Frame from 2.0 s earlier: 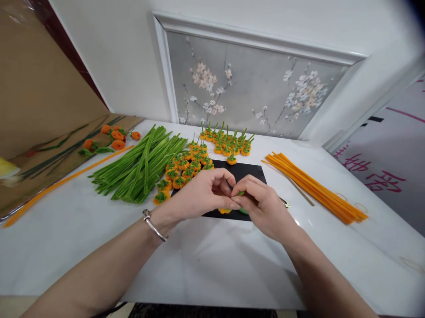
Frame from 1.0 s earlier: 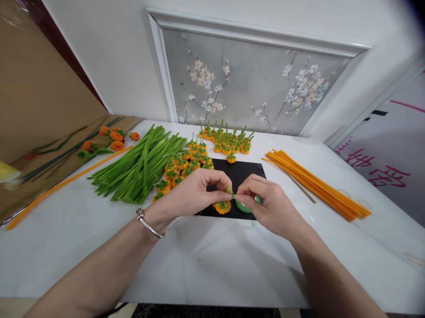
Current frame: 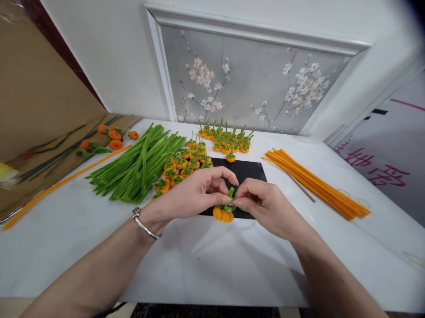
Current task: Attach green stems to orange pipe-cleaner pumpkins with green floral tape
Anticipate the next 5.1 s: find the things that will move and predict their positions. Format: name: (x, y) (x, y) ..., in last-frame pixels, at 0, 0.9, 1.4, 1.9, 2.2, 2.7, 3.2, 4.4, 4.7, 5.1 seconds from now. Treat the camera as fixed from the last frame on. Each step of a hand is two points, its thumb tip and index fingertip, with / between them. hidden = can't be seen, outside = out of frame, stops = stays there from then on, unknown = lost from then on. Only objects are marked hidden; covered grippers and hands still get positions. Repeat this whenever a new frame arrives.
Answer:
orange pipe-cleaner pumpkin with green stem: (224, 213) (219, 208) (219, 206) (221, 209) (229, 210) (232, 190) (237, 170) (240, 169) stops
left hand: (233, 200)/(238, 188) (236, 198)/(235, 187) (235, 194)/(230, 192) (235, 196)/(232, 195) (238, 197)/(236, 171) (240, 183)/(238, 170) (247, 158)/(242, 163) stops
right hand: (236, 199)/(242, 207) (238, 194)/(232, 185) (241, 194)/(234, 182) (241, 192)/(233, 182) (240, 194)/(229, 182) (240, 173)/(235, 178) (249, 161)/(243, 157) (249, 164)/(246, 170) (249, 166)/(246, 164) (249, 166)/(242, 165)

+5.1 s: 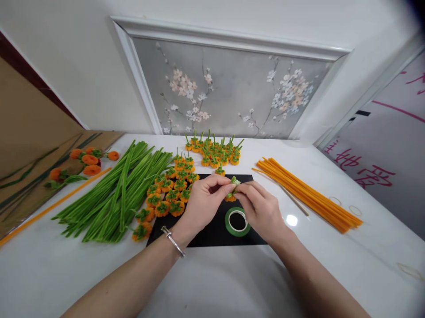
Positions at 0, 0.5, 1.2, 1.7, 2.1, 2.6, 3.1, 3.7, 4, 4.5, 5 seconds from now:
orange pipe-cleaner pumpkin with green stem: (230, 196) (231, 195) (232, 201) (231, 199) (232, 198) (229, 195) (234, 212) (234, 216) (235, 218) (213, 202) (213, 206)
left hand: (236, 185)/(235, 190) (235, 183)/(233, 186) (238, 191)/(238, 197) (235, 186)/(234, 192) (235, 187)/(234, 193) (233, 181)/(232, 186) (243, 199)/(242, 190) (243, 203)/(238, 187) (246, 203)/(239, 187) (225, 184)/(223, 172) (224, 193)/(223, 183)
right hand: (239, 194)/(232, 194) (241, 190)/(234, 194) (244, 192)/(241, 190) (238, 196)/(231, 196) (239, 193)/(232, 196) (248, 191)/(241, 190) (243, 196)/(240, 190) (243, 198)/(237, 197) (245, 200)/(240, 200) (248, 195)/(240, 195) (251, 216)/(244, 202)

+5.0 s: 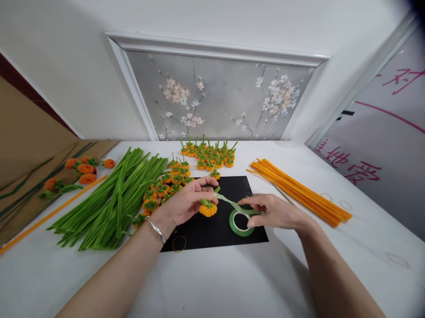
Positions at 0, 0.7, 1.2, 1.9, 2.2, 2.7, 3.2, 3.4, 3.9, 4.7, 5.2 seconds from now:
orange pipe-cleaner pumpkin with green stem: (208, 208) (218, 240) (215, 238) (222, 239) (220, 236) (215, 218) (217, 231) (215, 235) (215, 248) (215, 241) (218, 227)
roll of green floral tape: (242, 222) (249, 210) (252, 217) stops
left hand: (218, 196)/(217, 186) (231, 229)/(232, 215) (230, 223)/(229, 204) (234, 222)/(230, 204) (226, 212)/(228, 205) (228, 218)/(229, 218) (224, 226)/(221, 232) (224, 226)/(223, 234) (233, 239)/(224, 244) (226, 224)/(218, 240) (226, 212)/(228, 225)
right hand: (245, 216)/(239, 204) (254, 205)/(248, 201) (253, 188)/(251, 192) (231, 226)/(227, 218) (230, 220)/(229, 222) (232, 210)/(234, 216) (229, 218)/(226, 225) (229, 218)/(225, 224) (230, 222)/(223, 221) (233, 218)/(226, 218) (229, 209)/(223, 204)

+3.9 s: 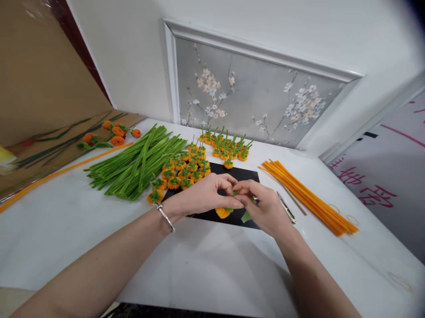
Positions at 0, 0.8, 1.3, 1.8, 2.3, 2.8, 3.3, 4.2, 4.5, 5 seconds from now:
orange pipe-cleaner pumpkin with green stem: (224, 211) (224, 206) (227, 199) (230, 188) (227, 190) (234, 182) (235, 184) (232, 189) stops
left hand: (242, 205)/(233, 209) (237, 195)/(227, 206) (237, 186)/(237, 199) (238, 177)/(228, 187) (235, 180)/(234, 182) (247, 172)/(236, 162) (246, 169)/(238, 165) (245, 187)/(248, 174) (247, 178)/(250, 175) (244, 185)/(240, 178)
right hand: (240, 195)/(234, 192) (244, 191)/(238, 190) (240, 185)/(235, 182) (239, 177)/(237, 175) (235, 172)/(231, 171) (241, 166)/(236, 166) (242, 171)/(239, 174) (243, 177)/(241, 181) (244, 176)/(243, 182) (245, 178)/(238, 176)

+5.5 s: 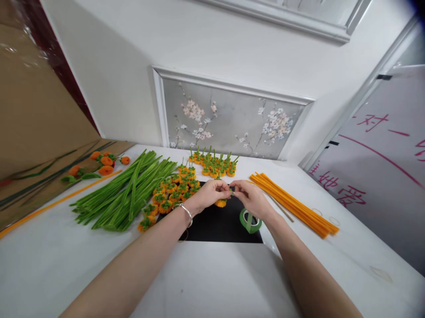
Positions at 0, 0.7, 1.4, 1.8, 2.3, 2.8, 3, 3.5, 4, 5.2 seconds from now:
left hand: (236, 194)/(229, 195) (236, 189)/(230, 199) (240, 194)/(237, 194) (238, 198)/(231, 194) (236, 192)/(231, 192) (235, 190)/(231, 194) (235, 189)/(231, 194) (236, 186)/(231, 196) (239, 195)/(236, 190) (236, 198)/(235, 189)
right hand: (236, 192)/(230, 188) (237, 191)/(233, 190) (236, 191)/(236, 195) (236, 191)/(233, 191) (238, 188)/(235, 186) (238, 188)/(234, 189) (237, 188)/(234, 189) (235, 189)/(234, 189) (238, 188)/(237, 192) (235, 189)/(234, 195)

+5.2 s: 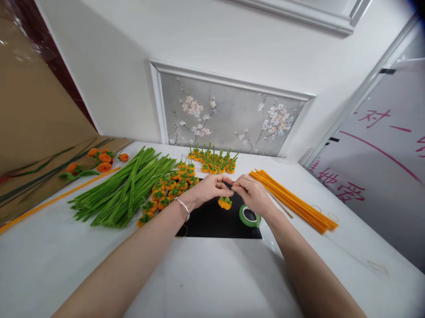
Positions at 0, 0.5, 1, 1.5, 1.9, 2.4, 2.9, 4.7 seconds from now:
small metal thread snips: hidden hidden hidden (280, 221) (246, 191) (231, 191) (230, 191) (236, 185)
left hand: (235, 195)/(234, 185) (236, 193)/(238, 189) (234, 198)/(235, 190) (231, 191)/(229, 191) (229, 189)/(224, 189) (228, 186)/(222, 184) (227, 187)/(224, 183) (231, 192)/(227, 184)
right hand: (234, 186)/(233, 192) (234, 187)/(235, 197) (236, 187)/(235, 184) (269, 205)/(272, 204) (252, 174)/(247, 177) (230, 190)/(232, 199) (231, 187)/(229, 198) (241, 181)/(239, 190)

